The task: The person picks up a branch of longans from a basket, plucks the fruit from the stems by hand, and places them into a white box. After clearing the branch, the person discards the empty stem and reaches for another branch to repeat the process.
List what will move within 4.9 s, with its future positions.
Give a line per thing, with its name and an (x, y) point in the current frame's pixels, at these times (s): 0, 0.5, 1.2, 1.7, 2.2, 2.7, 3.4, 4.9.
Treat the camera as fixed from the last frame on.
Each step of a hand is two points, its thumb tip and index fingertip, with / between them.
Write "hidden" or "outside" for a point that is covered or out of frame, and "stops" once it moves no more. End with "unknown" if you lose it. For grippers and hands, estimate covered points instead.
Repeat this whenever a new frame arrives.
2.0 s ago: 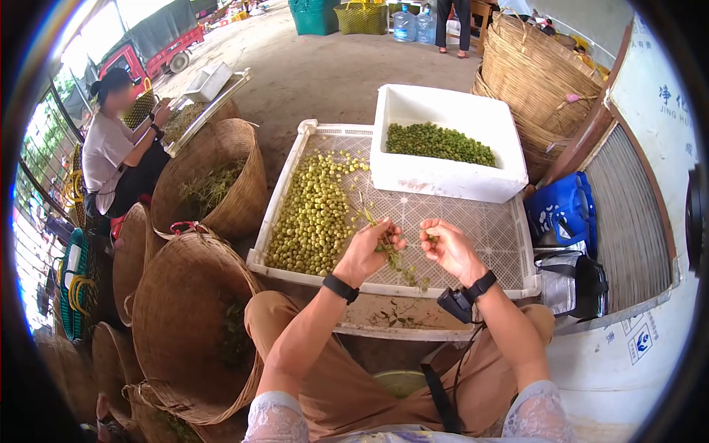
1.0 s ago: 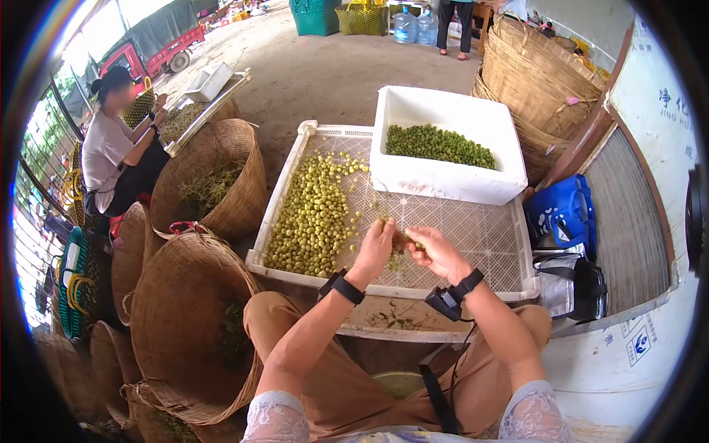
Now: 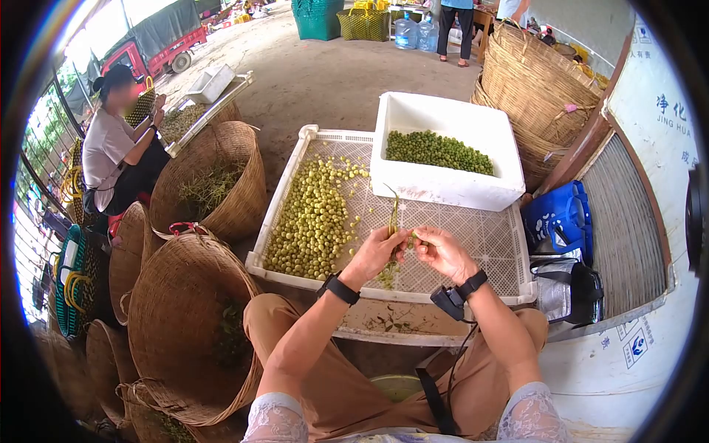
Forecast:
bunch of green longan stems: (391, 241) (391, 249) (379, 240) (374, 239) (381, 245) (384, 246) (365, 233) (366, 242)
left hand: (404, 231)/(407, 242) (406, 244)/(406, 252) (379, 216)/(383, 226) (380, 217)/(387, 223) (399, 228)/(401, 242) (400, 231)/(401, 241) (359, 205)/(363, 210) (364, 208)/(365, 215)
right hand: (419, 231)/(414, 234) (410, 249)/(413, 248) (467, 151)/(482, 146) (392, 227)/(391, 226) (406, 230)/(405, 231) (411, 227)/(416, 231) (401, 226)/(397, 233) (411, 216)/(414, 223)

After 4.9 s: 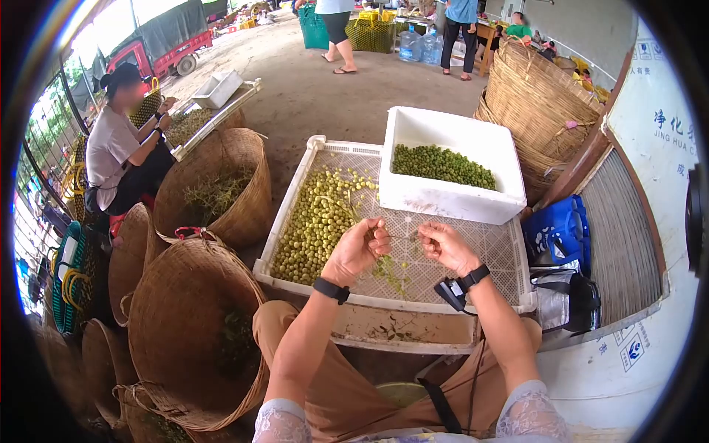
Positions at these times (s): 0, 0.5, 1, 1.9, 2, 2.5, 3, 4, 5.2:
bunch of green longan stems: (379, 253) (382, 252) (384, 254) (382, 255) (383, 256) (383, 255) (379, 253) (391, 260) (399, 281)
left hand: (377, 220)/(379, 227) (378, 221)/(379, 227) (380, 222)/(382, 229) (381, 223)/(383, 229) (384, 224)/(384, 231) (383, 226)/(386, 232) (377, 223)/(378, 229) (388, 227)/(390, 233) (391, 247)/(400, 252)
right hand: (421, 229)/(423, 235) (431, 232)/(428, 237) (420, 239)/(419, 243) (424, 239)/(416, 243) (427, 236)/(418, 240) (429, 230)/(423, 231) (464, 174)/(460, 170) (421, 265)/(421, 265) (418, 281)/(420, 286)

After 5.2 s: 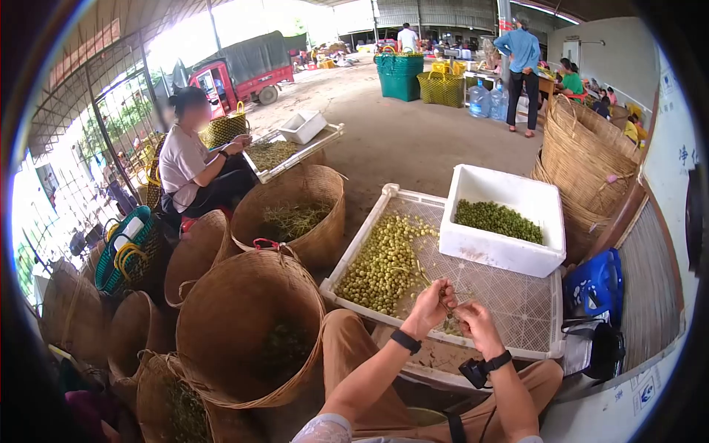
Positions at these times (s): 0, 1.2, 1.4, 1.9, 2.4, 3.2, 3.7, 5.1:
bunch of green longan stems: (443, 307) (453, 308) (453, 306) (446, 311) (446, 318) (451, 320) stops
left hand: (442, 279)/(448, 284) (471, 302)/(469, 310) (469, 298)/(468, 305) (446, 281)/(445, 289) (449, 290)/(446, 296) (451, 288)/(451, 293) (447, 287)/(445, 292) (465, 307)/(465, 313)
right hand: (459, 308)/(460, 313) (472, 306)/(479, 308) (472, 299)/(476, 303) (477, 312)/(470, 313) (464, 317)/(463, 320) (458, 325)/(452, 325) (460, 321)/(456, 327) (489, 276)/(486, 284)

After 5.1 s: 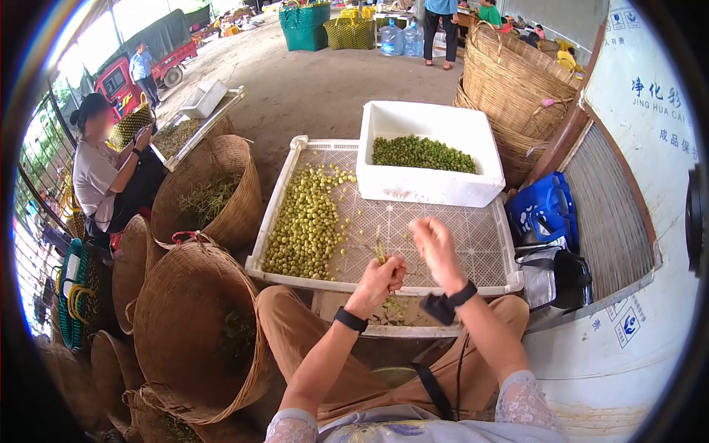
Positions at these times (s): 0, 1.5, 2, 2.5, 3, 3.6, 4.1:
bunch of green longan stems: (388, 277) (347, 266) (354, 275) (361, 270) stops
left hand: (399, 258)/(401, 266) (327, 236)/(327, 241) (332, 236)/(332, 241) (342, 236)/(342, 242) (333, 233)/(333, 238) stops
right hand: (418, 221)/(417, 230) (397, 226)/(391, 226) (399, 285)/(397, 283) (408, 268)/(406, 275) (415, 272)/(408, 285) (421, 276)/(416, 278) (412, 268)/(405, 270)

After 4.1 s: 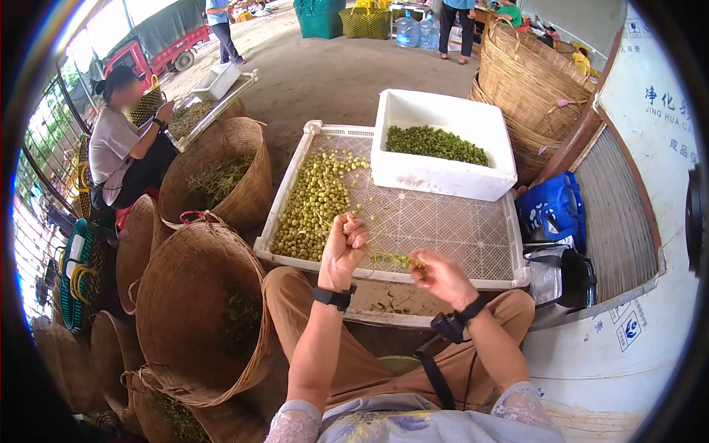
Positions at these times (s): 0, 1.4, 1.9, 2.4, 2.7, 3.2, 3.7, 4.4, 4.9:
bunch of green longan stems: (372, 253) (364, 258) (393, 249) (375, 254) (371, 264) (446, 228) (381, 228) (368, 242) (370, 248)
left hand: (346, 215)/(345, 220) (355, 219)/(357, 225) (411, 236)/(415, 246) (388, 230)/(386, 241) (393, 241)/(390, 255) (427, 256)/(415, 271) (395, 208)/(393, 216) (355, 208)/(357, 215) (357, 211)/(357, 218)
right hand: (424, 255)/(418, 257) (426, 248)/(418, 250) (422, 237)/(420, 241) (435, 188)/(431, 191) (455, 137)/(462, 127) (457, 196)/(457, 190) (457, 169)/(455, 175) (414, 258)/(407, 260) (417, 264)/(415, 265)

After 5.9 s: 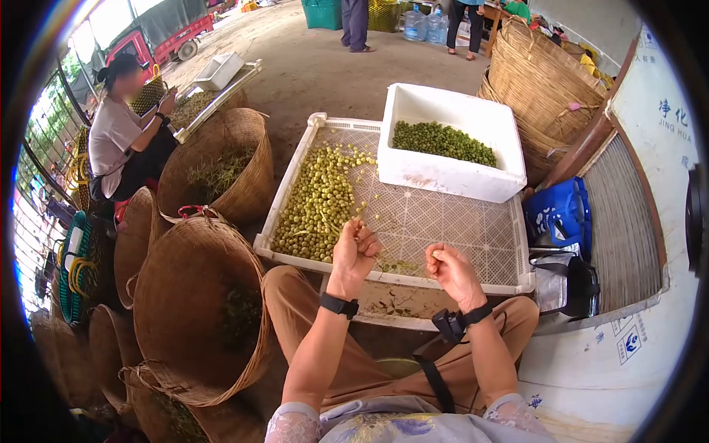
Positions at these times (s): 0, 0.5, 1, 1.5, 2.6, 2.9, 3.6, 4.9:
right hand: (436, 254)/(434, 254) (413, 274)/(409, 271) (421, 260)/(421, 260) (439, 256)/(438, 261) (440, 260)/(439, 275) (422, 264)/(416, 270) (419, 276)/(413, 279) (432, 272)/(429, 282)

